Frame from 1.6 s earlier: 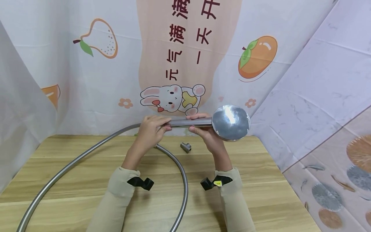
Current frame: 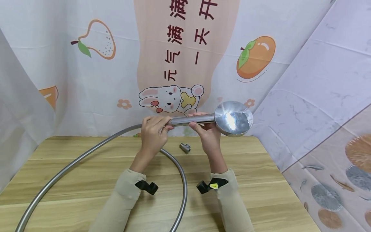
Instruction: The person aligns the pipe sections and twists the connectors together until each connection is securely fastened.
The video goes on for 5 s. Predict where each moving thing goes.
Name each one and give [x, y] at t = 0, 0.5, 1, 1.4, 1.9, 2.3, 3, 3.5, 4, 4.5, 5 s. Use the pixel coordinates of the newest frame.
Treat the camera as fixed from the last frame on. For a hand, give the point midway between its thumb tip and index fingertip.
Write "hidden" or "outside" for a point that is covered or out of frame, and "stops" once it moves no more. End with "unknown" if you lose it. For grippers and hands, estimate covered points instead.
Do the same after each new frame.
chrome shower head: [216, 118] [216, 118] [215, 119] [215, 120] [216, 121] [218, 118] [223, 109] [222, 110] [215, 113] [211, 113] [207, 106]
flexible metal shower hose: [81, 158] [81, 157] [80, 157] [80, 156] [80, 155] [79, 158] [72, 168] [69, 166] [71, 164] [71, 161] [70, 160]
left hand: [172, 122] [172, 122] [170, 122] [170, 121] [170, 121] [171, 120] [165, 117] [158, 117] [169, 120] [164, 116] [160, 113]
right hand: [189, 120] [189, 120] [188, 121] [188, 121] [188, 121] [190, 118] [200, 109] [206, 107] [197, 114] [189, 117] [182, 132]

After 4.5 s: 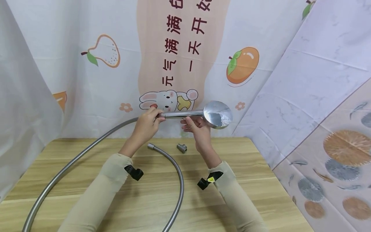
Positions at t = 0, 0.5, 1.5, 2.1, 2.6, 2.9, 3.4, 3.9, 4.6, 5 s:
chrome shower head: [204, 113] [201, 108] [195, 118] [194, 125] [192, 129] [192, 130] [192, 131] [192, 135] [191, 138] [191, 138]
left hand: [162, 117] [159, 114] [158, 123] [158, 127] [159, 130] [159, 132] [159, 133] [159, 136] stops
right hand: [184, 118] [178, 131] [178, 148] [178, 149] [178, 148] [179, 148] [179, 148] [180, 150] stops

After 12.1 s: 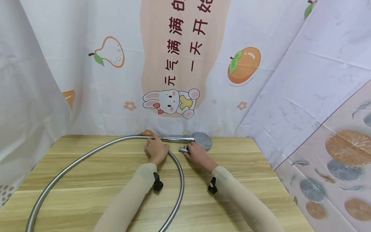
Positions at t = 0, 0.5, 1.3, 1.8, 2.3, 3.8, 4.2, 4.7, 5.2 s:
flexible metal shower hose: [81, 159] [82, 158] [82, 157] [82, 157] [82, 157] [67, 152] [67, 153] [70, 150] [76, 146]
left hand: [157, 139] [154, 137] [167, 132] [162, 127] [166, 121] [173, 137] [178, 138] [183, 142] [183, 137]

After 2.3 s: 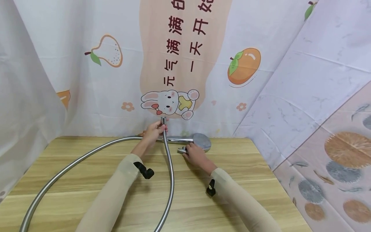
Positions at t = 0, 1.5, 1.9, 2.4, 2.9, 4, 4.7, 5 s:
flexible metal shower hose: [78, 160] [62, 155] [62, 156] [65, 153] [71, 149] [74, 147] [70, 148] [69, 148]
small metal angle valve: [183, 151] [183, 151] [183, 151] [185, 151] [185, 150] [183, 150] [181, 145] [181, 135]
left hand: [164, 122] [172, 138] [177, 139] [182, 143] [183, 139] [177, 132] [172, 130] [171, 130]
right hand: [183, 153] [183, 154] [184, 153] [184, 154] [183, 153] [182, 153] [179, 149] [179, 136]

